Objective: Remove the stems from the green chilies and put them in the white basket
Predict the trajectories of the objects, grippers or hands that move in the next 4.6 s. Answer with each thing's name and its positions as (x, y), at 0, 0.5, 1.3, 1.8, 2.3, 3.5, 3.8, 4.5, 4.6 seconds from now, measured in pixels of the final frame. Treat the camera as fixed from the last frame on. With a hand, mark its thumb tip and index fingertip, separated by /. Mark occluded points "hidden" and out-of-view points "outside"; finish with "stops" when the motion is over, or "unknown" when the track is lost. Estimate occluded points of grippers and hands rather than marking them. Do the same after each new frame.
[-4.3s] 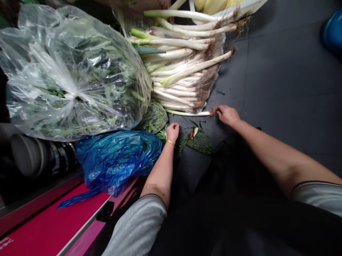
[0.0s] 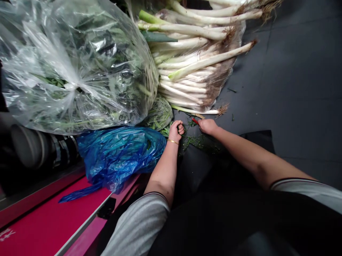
handful of green chilies: (180, 128) (185, 130) (187, 133) (187, 134) (193, 128) (177, 124) (180, 125) (178, 119) (177, 119)
red chili: (195, 121) (210, 145) stops
left hand: (181, 120)/(180, 123) (191, 124)/(187, 127) (190, 124)/(187, 130) (189, 126)/(187, 131) (198, 119)/(194, 124) (183, 115)/(182, 118) (185, 116)/(184, 120) stops
right hand: (200, 127)/(202, 126) (201, 121)/(201, 119) (198, 127)/(199, 126) (202, 130)/(204, 128) (197, 126)/(199, 127) (198, 123)/(196, 120) (196, 118)/(197, 116) (207, 133)/(207, 132) (206, 132)/(206, 131)

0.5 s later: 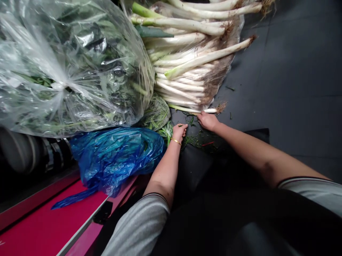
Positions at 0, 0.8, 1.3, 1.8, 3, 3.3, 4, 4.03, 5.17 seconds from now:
handful of green chilies: (183, 129) (185, 132) (185, 134) (190, 127) (175, 124) (177, 125) (175, 119) (174, 119) (193, 144)
left hand: (189, 123)/(185, 126) (188, 123)/(184, 130) (186, 125)/(185, 130) (196, 118)/(192, 123) (181, 115)/(180, 118) (182, 115)/(181, 120) (184, 115)/(181, 120) (183, 115)/(181, 120) (198, 149)/(191, 149)
right hand: (198, 120)/(199, 118) (196, 126)/(197, 125) (200, 129)/(202, 127) (195, 126)/(197, 126) (196, 122)/(193, 120) (194, 117)/(195, 115) (204, 132)/(205, 131) (203, 131)/(204, 130) (208, 220)/(202, 215)

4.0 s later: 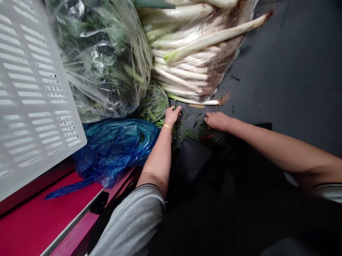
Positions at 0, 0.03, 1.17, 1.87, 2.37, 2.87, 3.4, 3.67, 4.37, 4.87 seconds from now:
handful of green chilies: (174, 110) (173, 110) (192, 138) (152, 252) outside (152, 255) (175, 136) (187, 125) (225, 182) (208, 191)
left hand: (184, 105)/(181, 111) (183, 106)/(180, 111) (198, 144)/(190, 143) (172, 255)/(159, 249) outside outside/(165, 249) (184, 130)/(182, 129) (200, 129)/(197, 126) (238, 196)/(223, 182) (228, 185)/(230, 177)
right hand: (205, 125)/(206, 123) (204, 123)/(204, 122) (203, 209)/(197, 204) unknown

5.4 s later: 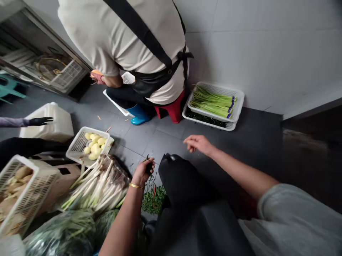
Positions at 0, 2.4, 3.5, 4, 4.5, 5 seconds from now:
empty white plastic basket: (12, 247) outside outside outside outside outside
large clear bag of greens: (61, 233) (61, 233) (66, 251) outside (104, 244) (136, 212)
left hand: (153, 160)/(153, 159) outside outside outside outside outside
right hand: (186, 144)/(184, 146) (129, 213)/(132, 210) outside outside outside (127, 241)/(139, 231)

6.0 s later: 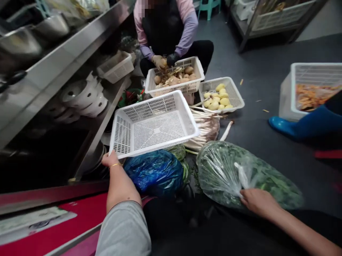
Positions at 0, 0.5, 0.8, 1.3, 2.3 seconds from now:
large clear bag of greens: (243, 176) (262, 185) (241, 195) (258, 213) (271, 217)
right hand: (243, 197)/(244, 201) (240, 184)/(246, 194) (231, 196)/(240, 203) (268, 203)/(254, 196) (255, 198)/(251, 196)

